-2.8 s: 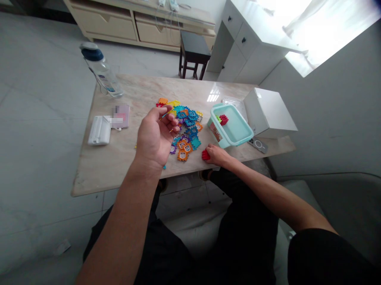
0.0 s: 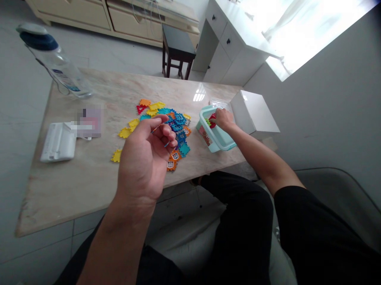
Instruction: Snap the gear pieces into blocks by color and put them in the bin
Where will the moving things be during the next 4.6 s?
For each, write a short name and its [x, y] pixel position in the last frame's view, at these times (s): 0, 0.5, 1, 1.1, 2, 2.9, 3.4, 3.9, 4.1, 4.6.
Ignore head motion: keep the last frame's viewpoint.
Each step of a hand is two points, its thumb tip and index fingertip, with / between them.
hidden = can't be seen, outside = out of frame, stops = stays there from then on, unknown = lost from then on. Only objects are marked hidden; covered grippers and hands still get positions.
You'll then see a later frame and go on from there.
red gear piece stack: [213, 119] [214, 119] [214, 118] [214, 118] [219, 117] [219, 117] [222, 119] [225, 121] [227, 121] [222, 122]
left hand: [167, 110]/[159, 118] [168, 110]/[162, 117] [171, 112]/[165, 119] [171, 113]/[165, 120] [166, 122]/[170, 121] [176, 120]/[171, 124] [171, 135]/[173, 138] [175, 128]/[173, 132] [176, 127]/[172, 129] [173, 130]/[172, 131]
right hand: [211, 121]/[216, 116] [215, 123]/[217, 118] [212, 120]/[217, 118] [212, 120]/[217, 118] [209, 122]/[207, 127] [205, 122]/[203, 126] unknown

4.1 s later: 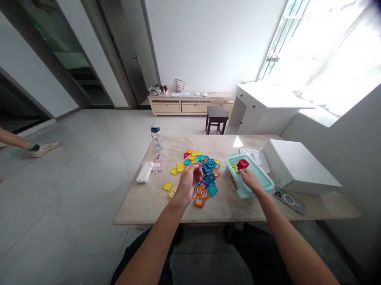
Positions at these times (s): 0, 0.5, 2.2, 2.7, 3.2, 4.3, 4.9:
orange square gear piece: [204, 193] [204, 193] [204, 193] [204, 193] [204, 193] [205, 189] [210, 170]
left hand: [200, 165]/[199, 166] [199, 167]/[199, 168] [196, 166]/[197, 165] [198, 166]/[199, 164] [195, 164]/[196, 163] [183, 161]/[183, 162] [197, 167]/[195, 165]
right hand: [239, 170]/[237, 174] [236, 170]/[233, 175] [239, 164]/[233, 166] unknown

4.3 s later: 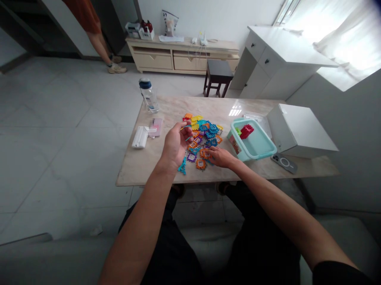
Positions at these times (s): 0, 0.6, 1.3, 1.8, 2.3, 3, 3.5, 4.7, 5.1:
orange square gear piece: [206, 154] [216, 134] [186, 122] [181, 122] [188, 127] [211, 134] [211, 139] [215, 146] [219, 141]
orange square gear piece: [201, 164] [201, 164] [201, 164] [199, 164] [211, 137] [225, 133] [218, 139] [216, 144] [221, 140]
left hand: [188, 123]/[187, 124] [204, 130]/[202, 128] [189, 122]/[186, 123] [182, 124]/[180, 124] [188, 125]/[187, 124] [208, 134]/[207, 132] [210, 137]/[210, 134] [220, 141]/[218, 141] [221, 134]/[224, 141]
right hand: [209, 159]/[204, 155] [217, 134]/[214, 137] [209, 160]/[207, 156] [202, 169]/[200, 163] [212, 137]/[211, 141] [227, 130]/[224, 136] [221, 138]/[218, 139] [210, 152]/[211, 138] [215, 148]/[215, 132]

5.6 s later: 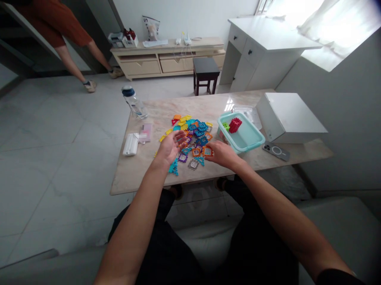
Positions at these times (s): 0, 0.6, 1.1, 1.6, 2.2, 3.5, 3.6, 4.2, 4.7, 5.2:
orange square gear piece: [208, 153] [214, 164] [214, 164] [214, 165] hidden [213, 165] stops
orange square gear piece: [208, 151] [214, 162] [214, 163] [214, 163] hidden [213, 164] stops
orange square gear piece: [197, 151] [197, 151] [197, 151] [197, 151] [196, 151] [198, 137] [199, 136] [173, 124] [166, 125] [168, 124]
left hand: [179, 131]/[183, 132] [175, 128]/[177, 127] [174, 128]/[174, 127] [173, 128]/[173, 126] [168, 129]/[167, 128] [203, 135]/[196, 136] [202, 135]/[195, 135] [177, 126]/[173, 128] [169, 123]/[167, 126] [170, 121]/[169, 123]
right hand: [204, 156]/[206, 150] [215, 166]/[214, 161] [216, 168]/[215, 162] [215, 169]/[214, 160] [196, 156]/[196, 150] [206, 130]/[202, 124] [207, 129]/[203, 134] [198, 146]/[198, 146] [180, 147]/[184, 141] [181, 148]/[185, 141]

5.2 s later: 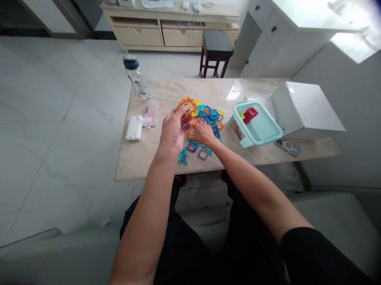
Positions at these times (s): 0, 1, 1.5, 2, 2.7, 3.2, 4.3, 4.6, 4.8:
orange square gear piece: [188, 107] [201, 115] [210, 120] [209, 122] [207, 128] [218, 124] [213, 126] [212, 127] [215, 129]
orange square gear piece: [192, 131] [229, 103] [228, 110] [216, 120] [212, 128] [224, 124] [218, 126] [217, 127] [219, 129]
left hand: [190, 104]/[186, 106] [207, 115]/[199, 117] [214, 116]/[212, 119] [214, 117]/[211, 122] [217, 126]/[214, 128] [222, 118]/[221, 124] [221, 120]/[216, 132] [220, 120]/[217, 129] [218, 122]/[213, 125]
right hand: [190, 136]/[194, 129] [227, 100]/[222, 109] [227, 109]/[225, 110] [218, 118]/[216, 119] [210, 134]/[205, 119] [215, 133]/[217, 111] [212, 134]/[212, 117] [211, 135]/[210, 116] [215, 134]/[210, 119]

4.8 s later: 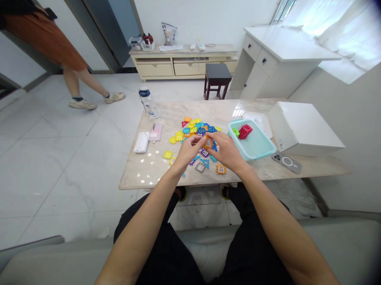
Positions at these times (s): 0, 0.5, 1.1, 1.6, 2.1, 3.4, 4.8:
orange square gear piece: [208, 143] [207, 140] [206, 141] [207, 140] [201, 141] [193, 126] [193, 128]
orange square gear piece: [209, 143] [209, 140] [207, 141] [209, 140] [202, 140] [193, 126] [193, 127]
orange square gear piece: hidden hidden hidden hidden hidden [213, 139] [212, 123]
left hand: [208, 138]/[207, 140] [208, 135]/[208, 136] [207, 135]/[209, 135] [209, 136]/[208, 136] [203, 139]/[200, 140] [193, 127]/[190, 130] [192, 130]/[190, 132]
right hand: [208, 148]/[203, 135] [208, 145]/[203, 131] [207, 145]/[201, 130] [204, 147]/[202, 133] [201, 147]/[202, 132] [210, 140]/[210, 137] [213, 122]/[214, 123]

